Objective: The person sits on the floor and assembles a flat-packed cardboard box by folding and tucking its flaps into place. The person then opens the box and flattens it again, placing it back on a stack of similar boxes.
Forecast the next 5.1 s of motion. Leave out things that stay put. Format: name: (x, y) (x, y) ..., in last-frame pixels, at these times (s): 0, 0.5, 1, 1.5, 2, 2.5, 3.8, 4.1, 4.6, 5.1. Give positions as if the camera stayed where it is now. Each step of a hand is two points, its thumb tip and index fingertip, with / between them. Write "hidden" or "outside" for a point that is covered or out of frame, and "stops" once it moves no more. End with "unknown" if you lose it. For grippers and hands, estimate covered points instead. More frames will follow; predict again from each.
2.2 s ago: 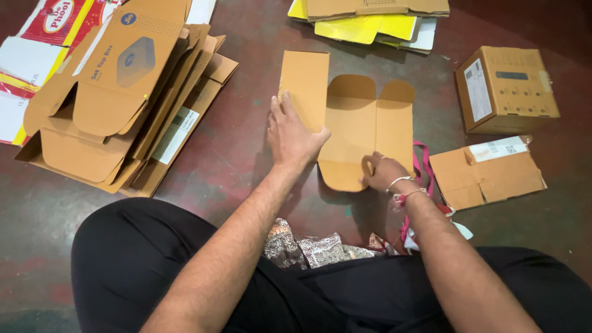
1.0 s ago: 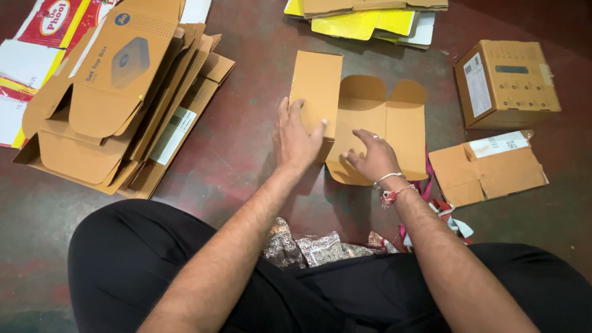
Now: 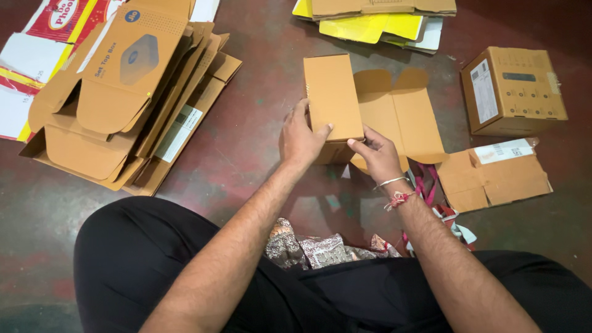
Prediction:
brown cardboard box with hinged lid: (355, 115) (358, 113) (352, 115) (358, 115) (357, 106) (354, 108) (352, 106) (353, 104) (347, 102) (330, 106)
left hand: (329, 126)/(308, 100) (347, 126)/(315, 103) (340, 129)/(292, 111) (337, 129)/(303, 109) (335, 130)/(298, 114) (333, 134)/(298, 138) (300, 137)/(294, 132) (302, 138)/(295, 136) (326, 138)/(323, 126) (340, 162)/(338, 157)
right hand: (352, 143)/(350, 125) (352, 142)/(353, 119) (338, 152)/(337, 142) (340, 149)/(339, 138) (351, 152)/(347, 143) (358, 163)/(351, 160) (374, 148)/(393, 121) (382, 145)/(396, 126) (368, 145)/(369, 141) (360, 147)/(362, 144)

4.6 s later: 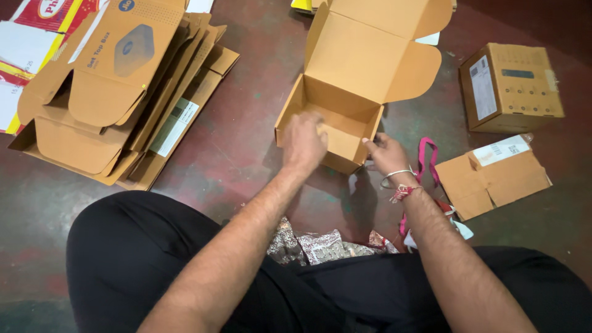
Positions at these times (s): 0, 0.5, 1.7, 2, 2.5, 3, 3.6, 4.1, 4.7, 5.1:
brown cardboard box with hinged lid: (344, 96) (327, 100) (317, 105) (317, 104) (312, 106) (283, 119) (274, 129) (275, 135) (279, 127) (280, 127)
left hand: (323, 133)/(321, 120) (337, 158)/(335, 152) (340, 168)/(340, 162) (339, 170)/(332, 155) (343, 170)/(328, 165) (338, 161)/(331, 162) (319, 143)/(299, 117) (327, 148)/(310, 139) (336, 170)/(324, 144) (339, 170)/(337, 166)
right hand: (366, 140)/(366, 135) (358, 142)/(359, 139) (351, 145)/(349, 147) (351, 146)/(348, 148) (351, 145)/(351, 145) (343, 147)/(345, 145) (342, 147)/(342, 151) (344, 148)/(343, 145) (350, 147)/(352, 149) (351, 146)/(353, 149)

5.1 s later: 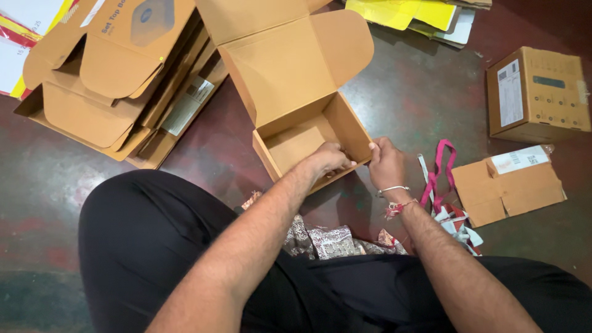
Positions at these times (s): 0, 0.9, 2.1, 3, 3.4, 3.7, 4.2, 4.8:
brown cardboard box with hinged lid: (298, 115) (302, 109) (291, 121) (298, 144) (297, 144) (298, 148) (301, 145) (299, 139)
left hand: (354, 165)/(351, 160) (352, 165)/(340, 121) (359, 155)/(335, 131) (350, 151)/(317, 119) (338, 147)/(312, 120) (344, 149)/(319, 127) (350, 153)/(326, 130) (348, 154)/(319, 118)
right hand: (373, 142)/(374, 145) (361, 159)/(352, 150) (362, 147)/(359, 144) (377, 150)/(380, 143) (375, 147)/(379, 142) (378, 147)/(379, 142) (381, 148)/(380, 144) (380, 152)/(375, 148)

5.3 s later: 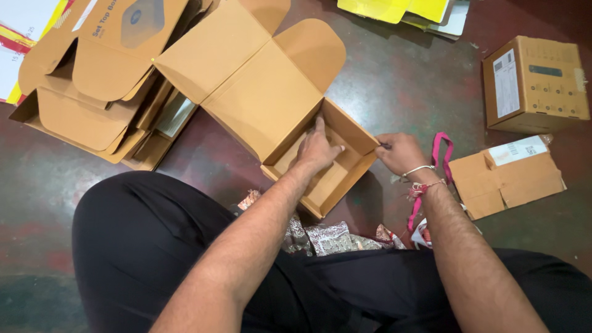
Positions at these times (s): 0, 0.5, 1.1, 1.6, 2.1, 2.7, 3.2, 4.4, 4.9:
brown cardboard box with hinged lid: (296, 134) (295, 131) (289, 132) (289, 131) (283, 135) (289, 126) (293, 119) (301, 110) (301, 108)
left hand: (341, 149)/(316, 116) (343, 142)/(316, 108) (349, 142)/(346, 147) (340, 146)/(330, 137) (343, 148)/(328, 138) (352, 153)/(337, 138) (347, 153)/(331, 135) (346, 160)/(349, 163) (338, 158)/(335, 159)
right hand: (379, 149)/(371, 140) (370, 146)/(369, 145) (369, 144)/(366, 145) (370, 145)/(365, 143) (362, 149)/(363, 140) (362, 143)/(359, 148) (361, 146)/(355, 145) (354, 149)/(355, 152) (357, 147)/(352, 149)

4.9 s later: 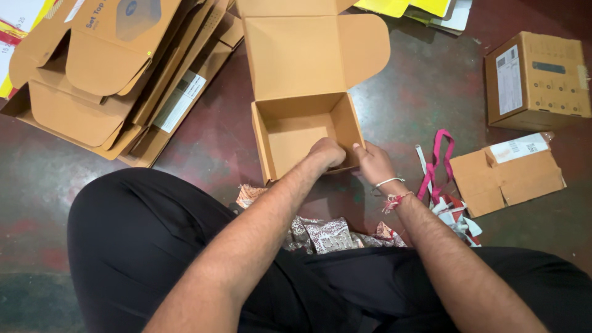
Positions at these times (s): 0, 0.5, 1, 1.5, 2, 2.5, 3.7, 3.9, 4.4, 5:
brown cardboard box with hinged lid: (302, 105) (306, 102) (321, 96) (325, 94) (331, 104) (339, 90) (344, 91) (340, 92) (330, 96) (325, 96)
left hand: (338, 155)/(336, 157) (339, 158)/(347, 149) (332, 130)/(343, 121) (361, 150)/(354, 145) (372, 175)/(363, 171) (353, 154)/(357, 149) (358, 156)/(361, 153) (356, 157)/(359, 154) (368, 150)/(367, 150) (361, 154)/(358, 148)
right hand: (358, 145)/(353, 147) (359, 145)/(351, 146) (372, 138)/(369, 138) (385, 132)/(384, 127) (385, 159)/(389, 154) (378, 151)/(383, 144) (386, 152)/(381, 144) (376, 159)/(379, 143) (376, 158)/(381, 126) (370, 161)/(376, 130)

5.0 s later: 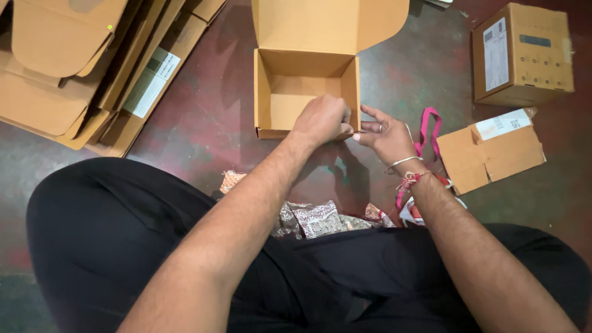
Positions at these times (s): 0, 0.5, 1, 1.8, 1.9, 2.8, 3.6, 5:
brown cardboard box with hinged lid: (307, 70) (302, 73) (297, 75) (299, 74) (296, 77) (288, 79) (285, 86) (280, 82)
left hand: (346, 131)/(343, 125) (351, 128)/(343, 122) (349, 130)/(340, 127) (346, 136)/(338, 108) (347, 135)/(331, 116) (347, 132)/(338, 109) (347, 132)/(332, 96) (336, 110)/(326, 105)
right hand: (355, 138)/(361, 106) (354, 136)/(356, 111) (351, 138)/(352, 114) (350, 140)/(344, 119) (352, 140)/(344, 117) (361, 129)/(349, 115) (353, 131)/(347, 131) (351, 119)/(352, 119)

